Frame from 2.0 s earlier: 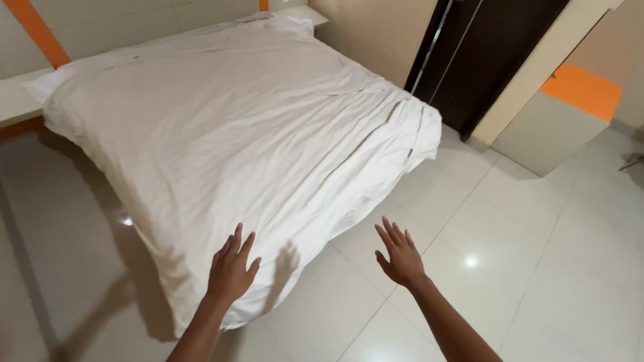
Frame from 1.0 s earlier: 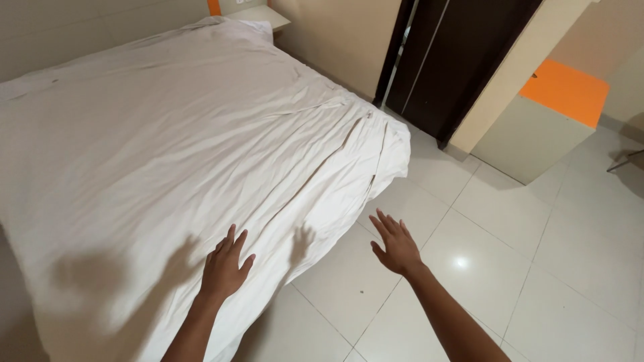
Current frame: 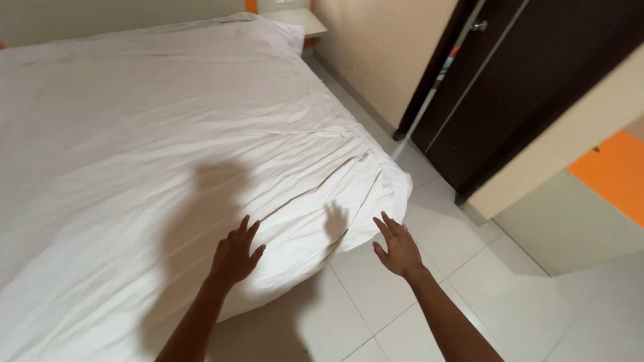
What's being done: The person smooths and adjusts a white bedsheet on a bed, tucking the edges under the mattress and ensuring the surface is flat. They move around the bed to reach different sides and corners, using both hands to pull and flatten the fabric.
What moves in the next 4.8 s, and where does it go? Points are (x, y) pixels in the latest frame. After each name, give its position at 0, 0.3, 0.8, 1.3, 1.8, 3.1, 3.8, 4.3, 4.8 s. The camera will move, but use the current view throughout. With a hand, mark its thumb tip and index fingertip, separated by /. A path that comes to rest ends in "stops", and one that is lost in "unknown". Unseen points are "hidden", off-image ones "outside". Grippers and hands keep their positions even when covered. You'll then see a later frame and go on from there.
white bedsheet: (151, 151) (151, 151) (151, 151) (151, 151) (151, 151) (151, 151) (151, 151) (296, 135) (304, 131)
left hand: (263, 247)/(256, 221) (262, 233)/(252, 210) (273, 199)/(255, 184) (285, 192)/(261, 183) (315, 191)/(291, 188) (405, 192)/(389, 196) (381, 171)/(360, 174) (375, 195)/(360, 187) (406, 220)/(393, 215)
right hand: (375, 243)/(376, 219) (372, 210)/(369, 186) (353, 165)/(345, 143) (344, 141)/(332, 125) (343, 133)/(329, 121) (389, 141)/(375, 137) (370, 148)/(353, 143) (360, 145)/(347, 150) (367, 146)/(355, 151)

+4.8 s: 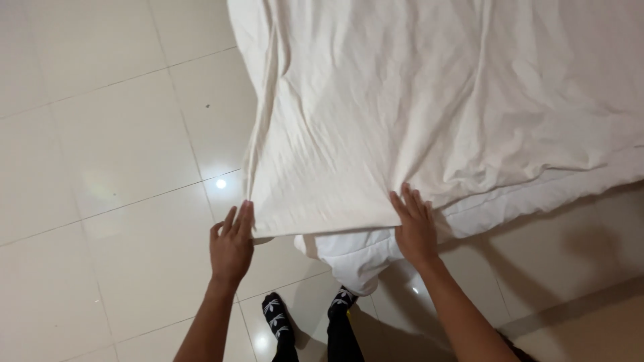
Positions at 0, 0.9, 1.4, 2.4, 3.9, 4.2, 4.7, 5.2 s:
white bedsheet: (423, 80) (393, 81) (390, 77) (373, 78) (376, 78) (398, 71) (417, 54) (423, 48)
left hand: (243, 229)/(248, 202) (285, 231)/(282, 211) (267, 227)/(268, 209) (234, 241)/(235, 221) (232, 242)/(232, 219) (282, 232)/(287, 209) (323, 231)/(279, 200) (274, 221)/(278, 197)
right hand: (404, 223)/(392, 192) (339, 228)/(322, 203) (317, 228)/(319, 190) (312, 231)/(293, 212) (372, 197)/(366, 168) (304, 239)/(292, 198) (329, 224)/(310, 194) (338, 224)/(334, 188)

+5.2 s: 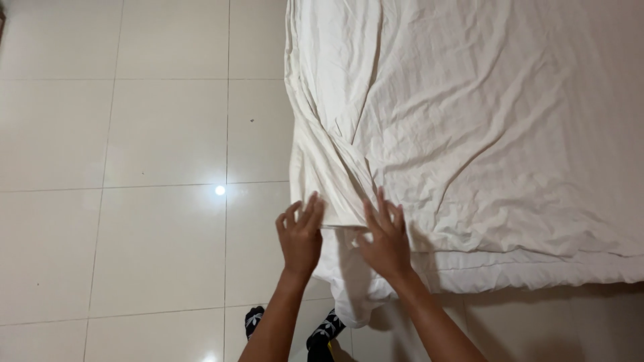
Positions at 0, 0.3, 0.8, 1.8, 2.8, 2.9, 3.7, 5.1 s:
white bedsheet: (458, 111) (467, 108) (469, 107) (482, 105) (471, 103) (470, 103) (444, 101) (427, 115)
left hand: (309, 219)/(319, 199) (334, 219)/(340, 201) (339, 223)/(347, 196) (364, 204)/(363, 187) (325, 226)/(327, 200) (323, 232)/(322, 205) (300, 245)/(287, 221) (270, 259)/(268, 230)
right hand: (363, 234)/(366, 202) (358, 223)/(351, 200) (390, 223)/(388, 200) (394, 223)/(395, 197) (372, 216)/(382, 189) (365, 223)/(380, 192) (353, 222)/(377, 195) (337, 248)/(344, 207)

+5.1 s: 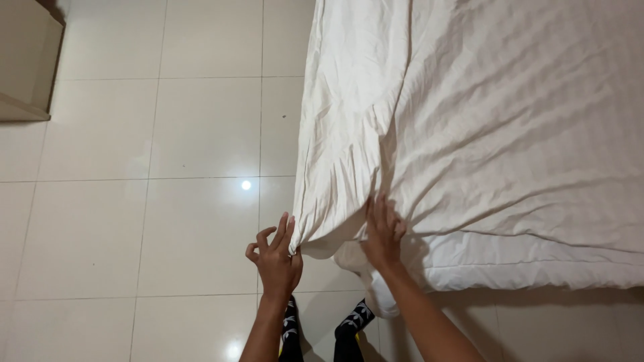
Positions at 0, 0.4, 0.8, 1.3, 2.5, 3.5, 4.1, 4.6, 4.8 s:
white bedsheet: (463, 106) (462, 110) (477, 109) (500, 111) (583, 90) (606, 90) outside outside outside
left hand: (293, 247)/(292, 218) (322, 244)/(297, 211) (342, 234)/(352, 207) (332, 242)/(340, 214) (405, 253)/(428, 233) (504, 261)/(536, 242) (515, 287)/(539, 270) (632, 320)/outside (615, 289)/outside
right hand: (361, 240)/(369, 199) (376, 234)/(357, 202) (363, 232)/(369, 204) (463, 244)/(468, 208) (506, 263)/(522, 230) (528, 277)/(536, 247) (627, 297)/(630, 267) (641, 310)/(642, 279) outside

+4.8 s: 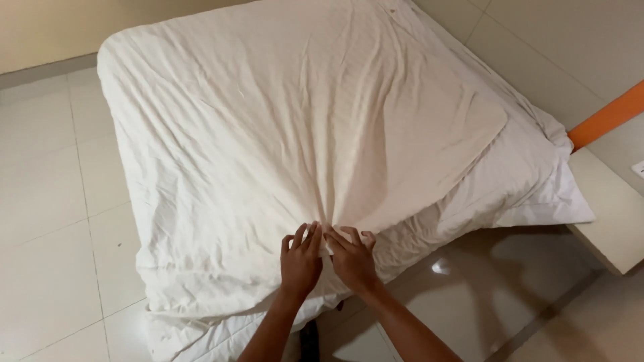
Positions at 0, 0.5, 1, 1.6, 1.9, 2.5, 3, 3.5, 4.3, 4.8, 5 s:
white bedsheet: (282, 136) (298, 123) (303, 115) (334, 113) (339, 113) (339, 118) (335, 105) (326, 100) (367, 91) (383, 85) (376, 89)
left hand: (312, 250)/(317, 225) (315, 236)/(323, 207) (307, 198)/(306, 181) (397, 192)/(398, 168) (402, 201)/(405, 178) (399, 194)/(394, 178) (422, 174)/(424, 148) (422, 167)/(428, 140) (481, 143)/(469, 122) (484, 132)/(485, 117) (487, 132)/(488, 117)
right hand: (337, 250)/(327, 233) (389, 217)/(383, 193) (405, 187)/(401, 174) (415, 188)/(406, 174) (419, 178)/(412, 163) (455, 174)/(442, 149) (440, 172)/(429, 149) (460, 150)/(458, 128) (487, 138)/(481, 114) (483, 137)/(470, 119) (476, 133)/(469, 117)

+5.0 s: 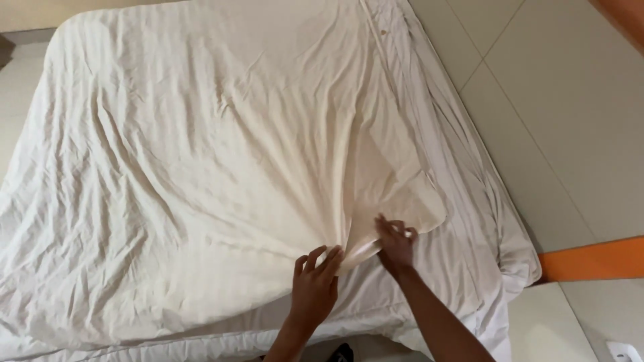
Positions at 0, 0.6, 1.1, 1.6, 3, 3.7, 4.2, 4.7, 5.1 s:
white bedsheet: (206, 166) (194, 175) (185, 177) (199, 174) (247, 155) (258, 154) (250, 159) (247, 167) (253, 171)
left hand: (332, 272)/(341, 251) (359, 276)/(345, 240) (336, 254)/(339, 235) (334, 249)/(337, 230) (367, 233)/(370, 208) (393, 233)/(400, 216) (386, 239)/(393, 220) (364, 240)/(368, 226) (418, 277)/(413, 263)
right hand: (380, 242)/(376, 219) (378, 249)/(364, 222) (367, 245)/(361, 223) (421, 248)/(420, 222) (432, 253)/(427, 234) (404, 256)/(417, 227) (408, 251)/(407, 235) (424, 255)/(425, 251) (443, 273)/(443, 269)

